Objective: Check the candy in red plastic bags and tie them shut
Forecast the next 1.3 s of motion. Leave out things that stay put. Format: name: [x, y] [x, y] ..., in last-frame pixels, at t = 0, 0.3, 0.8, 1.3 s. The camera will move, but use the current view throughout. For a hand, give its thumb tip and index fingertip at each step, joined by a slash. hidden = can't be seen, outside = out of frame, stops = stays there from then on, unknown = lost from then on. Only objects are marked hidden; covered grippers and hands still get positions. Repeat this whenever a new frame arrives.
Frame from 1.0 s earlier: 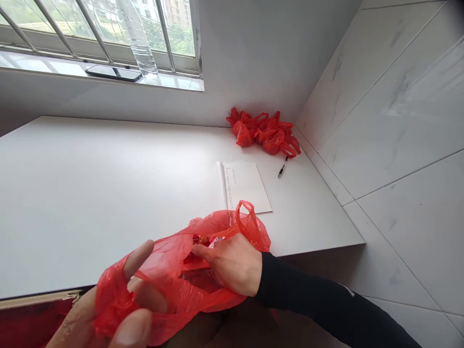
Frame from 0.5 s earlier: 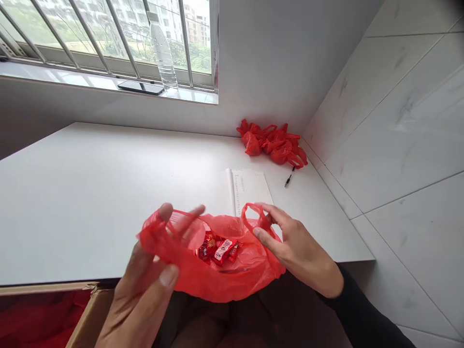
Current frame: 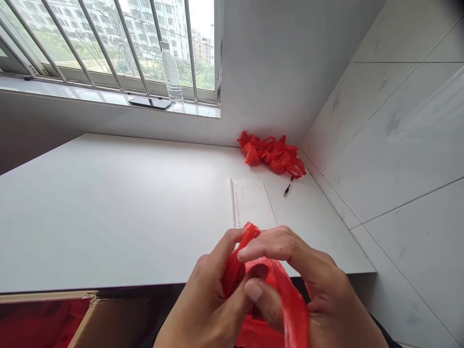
red plastic bag of candy: [265, 295] [269, 293] [259, 271] [237, 269]
left hand: [266, 260]/[266, 259] [280, 303]/[257, 233] [255, 250]/[261, 239] [237, 223]/[238, 244]
right hand: [251, 286]/[240, 267] [269, 240]/[269, 253] [268, 263]/[241, 231] [255, 229]/[252, 233]

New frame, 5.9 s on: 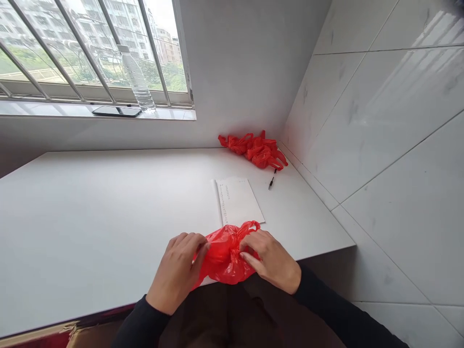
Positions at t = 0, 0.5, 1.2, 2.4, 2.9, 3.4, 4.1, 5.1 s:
red plastic bag of candy: [227, 255] [227, 253] [217, 241] [218, 261] [219, 262] [224, 259] [224, 260] [220, 266]
left hand: [206, 244]/[204, 253] [207, 249]/[212, 248] [177, 239]/[181, 233] [195, 246]/[194, 234] [177, 265]/[185, 258] [182, 267]/[187, 257] [180, 268]/[184, 258] unknown
right hand: [245, 253]/[245, 254] [240, 246]/[239, 247] [264, 220]/[264, 219] [238, 261]/[227, 253] [251, 248]/[244, 252] [249, 252]/[245, 252] [252, 255]/[246, 254] [256, 266]/[243, 267]

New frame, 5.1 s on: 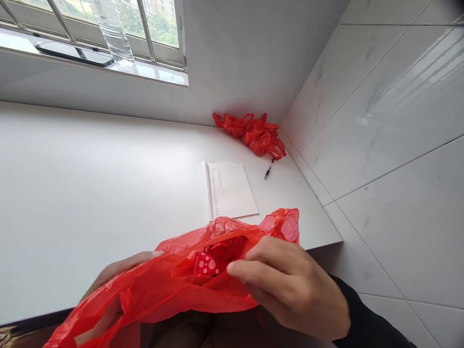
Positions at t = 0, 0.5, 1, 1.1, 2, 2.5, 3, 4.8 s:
red plastic bag of candy: [207, 274] [224, 275] [256, 276] [245, 271] [197, 283] [189, 310] [180, 278] hidden
right hand: [253, 273]/[237, 275] [285, 234]/[278, 231] [283, 229]/[282, 211] [263, 252]/[252, 229] [202, 259]/[191, 222] unknown

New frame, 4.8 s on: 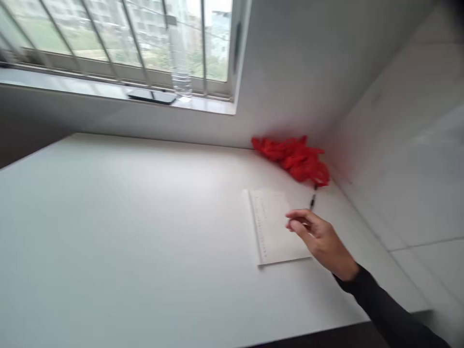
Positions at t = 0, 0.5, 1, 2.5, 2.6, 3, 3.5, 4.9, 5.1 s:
red plastic bag of candy: [276, 150] [276, 143] [268, 229] [293, 318] [299, 323] [291, 287] [307, 287] [289, 338] [291, 335]
right hand: [296, 224]/[290, 219] [270, 149]/[273, 144] [285, 219]/[280, 214] unknown

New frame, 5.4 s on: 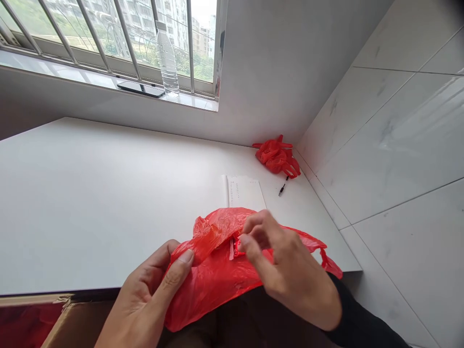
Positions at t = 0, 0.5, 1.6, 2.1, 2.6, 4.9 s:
red plastic bag of candy: [225, 263] [221, 260] [214, 260] [216, 260] [212, 259] [210, 255]
left hand: [195, 269]/[192, 253] [181, 242]/[186, 245] [177, 240]/[178, 227] [177, 245]/[178, 237] [173, 241]/[173, 231] [173, 233]/[175, 231]

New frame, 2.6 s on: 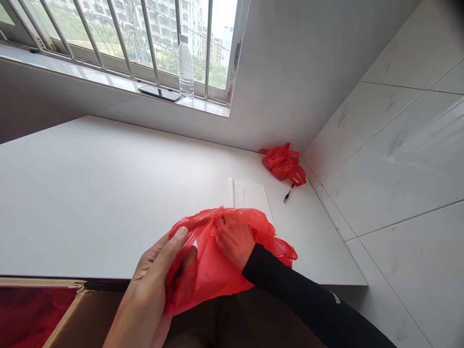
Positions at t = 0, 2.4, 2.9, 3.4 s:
left hand: [191, 234]/[187, 227] [190, 228]/[189, 226] [188, 230]/[187, 224] [182, 230]/[178, 245]
right hand: [218, 233]/[217, 226] [233, 243]/[225, 243] [229, 238]/[224, 237] [237, 224]/[233, 233]

